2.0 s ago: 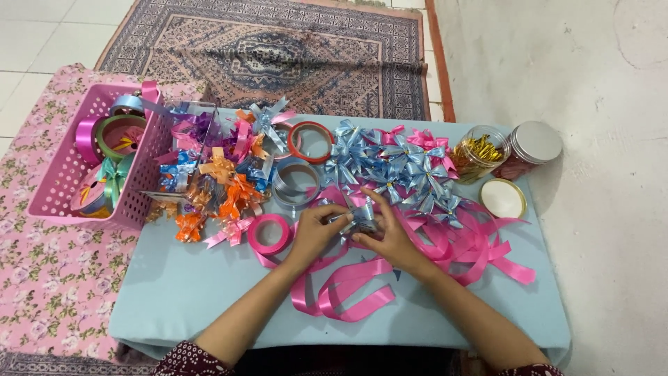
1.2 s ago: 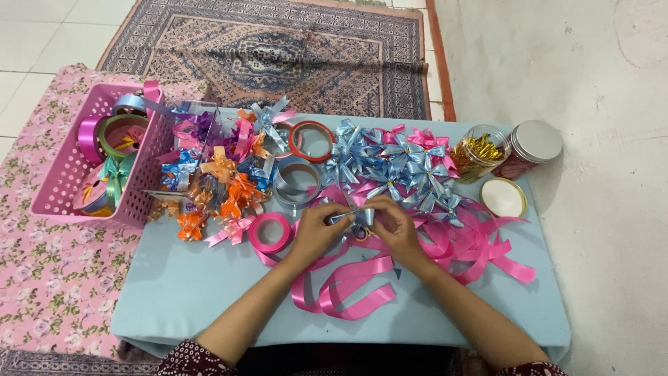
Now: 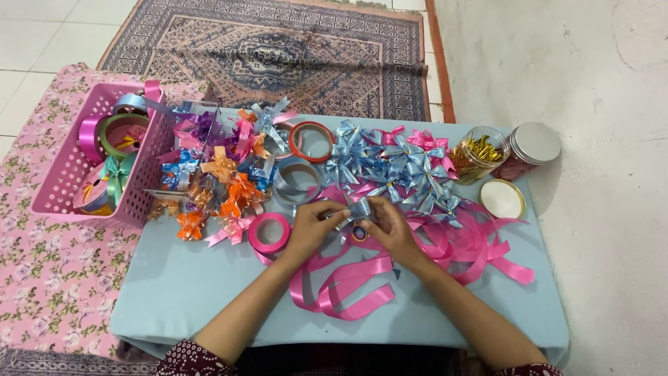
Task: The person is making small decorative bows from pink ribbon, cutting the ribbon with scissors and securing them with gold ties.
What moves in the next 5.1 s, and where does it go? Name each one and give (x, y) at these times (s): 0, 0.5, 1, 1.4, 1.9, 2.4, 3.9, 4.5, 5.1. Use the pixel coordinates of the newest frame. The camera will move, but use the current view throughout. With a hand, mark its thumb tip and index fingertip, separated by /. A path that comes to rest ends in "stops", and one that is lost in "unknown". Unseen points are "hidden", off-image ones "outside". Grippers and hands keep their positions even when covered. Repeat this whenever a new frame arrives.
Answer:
gold twist tie: hidden hidden hidden hidden hidden (488, 142) hidden hidden (350, 218)
right hand: (362, 225)/(362, 202) (376, 205)/(374, 188) (478, 147)/(480, 140) (476, 151)/(471, 147) (478, 151)/(477, 149) (483, 140)/(483, 136) (502, 169)/(498, 167) (371, 217)/(372, 212) (355, 219)/(357, 219)

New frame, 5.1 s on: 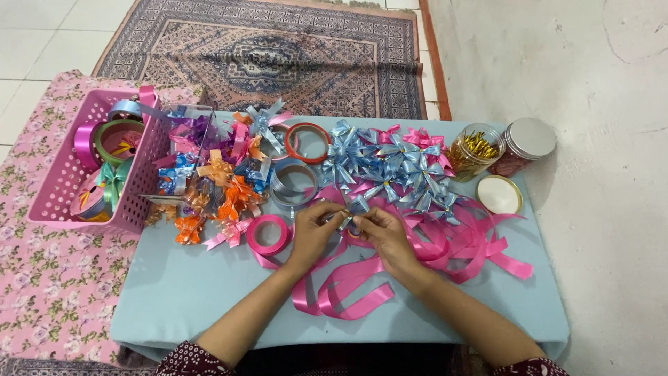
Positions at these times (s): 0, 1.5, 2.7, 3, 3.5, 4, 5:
light blue ribbon bow: (353, 211) (354, 219) (353, 234) (355, 234) (355, 236) (353, 235) (353, 229)
gold twist tie: (349, 218) (352, 209) (353, 228) (354, 235) (353, 239) hidden hidden
left hand: (346, 215)/(345, 210) (347, 220)/(346, 215) (353, 230)/(352, 227) (354, 233)/(354, 229) (355, 231)/(350, 225) (359, 229)/(357, 222) (357, 227)/(357, 222)
right hand: (354, 220)/(356, 219) (361, 226)/(361, 220) (360, 238)/(354, 221) (361, 238)/(357, 227) (360, 238)/(358, 228) (361, 236)/(363, 236) (360, 234)/(360, 225)

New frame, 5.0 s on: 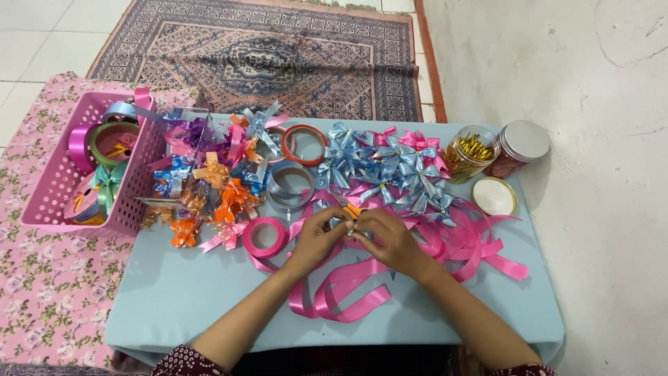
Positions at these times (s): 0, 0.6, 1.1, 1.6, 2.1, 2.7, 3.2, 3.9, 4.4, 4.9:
light blue ribbon bow: (348, 230) (354, 225) (353, 221) (351, 222) (352, 225) (350, 230) (352, 230) (351, 222) (358, 234) (359, 239)
gold twist tie: hidden (355, 237) (360, 234) (355, 233) (354, 238) (351, 229) (349, 228) (347, 225) hidden hidden
left hand: (352, 227)/(352, 222) (350, 221)/(350, 221) (349, 221)/(349, 218) (346, 219)/(346, 214) (350, 223)/(349, 217) (353, 226)/(352, 219) (349, 227)/(348, 221) (347, 223)/(346, 217) (356, 235)/(359, 234) (356, 241)/(360, 239)
right hand: (355, 235)/(355, 225) (378, 213)/(354, 223) (362, 231)/(357, 210) (361, 235)/(354, 218) (355, 236)/(355, 222) (358, 236)/(352, 224) (358, 236)/(352, 219) (362, 243)/(355, 219) (359, 231)/(357, 215) (360, 228)/(358, 223)

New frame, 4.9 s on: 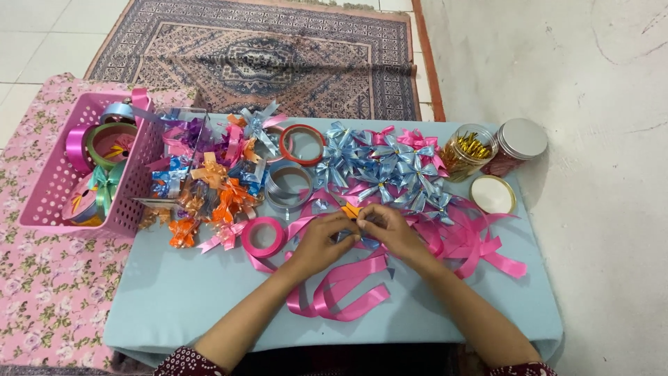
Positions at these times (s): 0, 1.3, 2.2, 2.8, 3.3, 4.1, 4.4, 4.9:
light blue ribbon bow: (358, 237) (343, 216) (346, 222) (348, 226) (347, 226) (350, 228) (340, 226) (338, 223)
gold twist tie: hidden (338, 208) (345, 211) (350, 217) (356, 214) hidden hidden hidden
left hand: (355, 239)/(359, 237) (340, 215)/(339, 213) (347, 222)/(343, 217) (352, 226)/(349, 220) (354, 229)/(348, 222) (357, 228)/(356, 228) (350, 227)/(350, 227) (345, 222)/(345, 222)
right hand: (359, 226)/(357, 222) (349, 234)/(350, 218) (353, 228)/(351, 217) (354, 228)/(354, 223) (354, 227)/(355, 223) (357, 218)/(355, 220) (350, 222)/(349, 221) (347, 230)/(346, 229)

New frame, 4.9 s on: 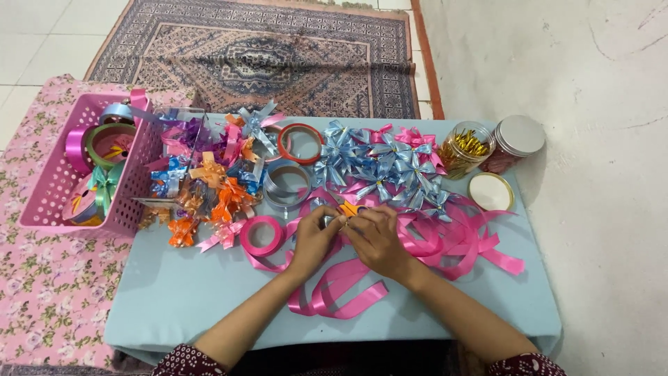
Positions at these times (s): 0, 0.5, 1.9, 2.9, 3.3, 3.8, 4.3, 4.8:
light blue ribbon bow: (336, 221) (343, 221) (345, 217) (346, 217) (348, 222) (352, 220) (361, 225) (362, 230)
left hand: (343, 221)/(343, 220) (343, 216)/(343, 213) (339, 213)/(340, 210) (340, 215)/(339, 212) (343, 221)/(344, 217) (347, 221)/(347, 219) (350, 229)/(357, 226) (356, 231)/(361, 227)
right hand: (345, 228)/(344, 227) (348, 220)/(342, 221) (341, 231)/(345, 224) (344, 225)/(344, 217) (350, 221)/(350, 220) (362, 209)/(354, 204) (372, 208)/(357, 219) (358, 230)/(356, 226)

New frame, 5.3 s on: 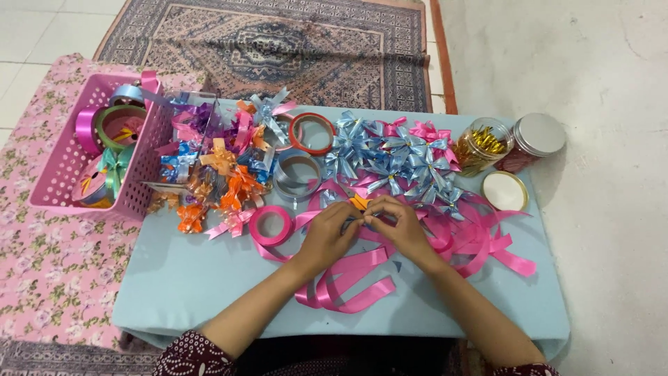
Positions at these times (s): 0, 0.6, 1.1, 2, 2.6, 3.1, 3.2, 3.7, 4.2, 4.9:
light blue ribbon bow: (360, 222) (350, 218) (352, 224) (357, 223) (365, 228) (380, 238) (383, 243) (371, 226) (355, 219) (349, 222)
left hand: (363, 219)/(363, 220) (359, 218)/(356, 218) (359, 217)/(356, 217) (363, 229)/(360, 225) (363, 233)/(365, 226) (369, 235)/(370, 239) (377, 245)/(373, 247) (367, 227)/(365, 224) (357, 216)/(356, 210) (360, 219)/(362, 213)
right hand: (366, 222)/(364, 218) (361, 220)/(363, 217) (360, 222)/(358, 222) (360, 224)/(359, 214) (369, 218)/(368, 217) (368, 229)/(370, 227) (371, 232)/(370, 232) (369, 216)/(360, 219) (368, 219)/(355, 218) (362, 226)/(353, 226)

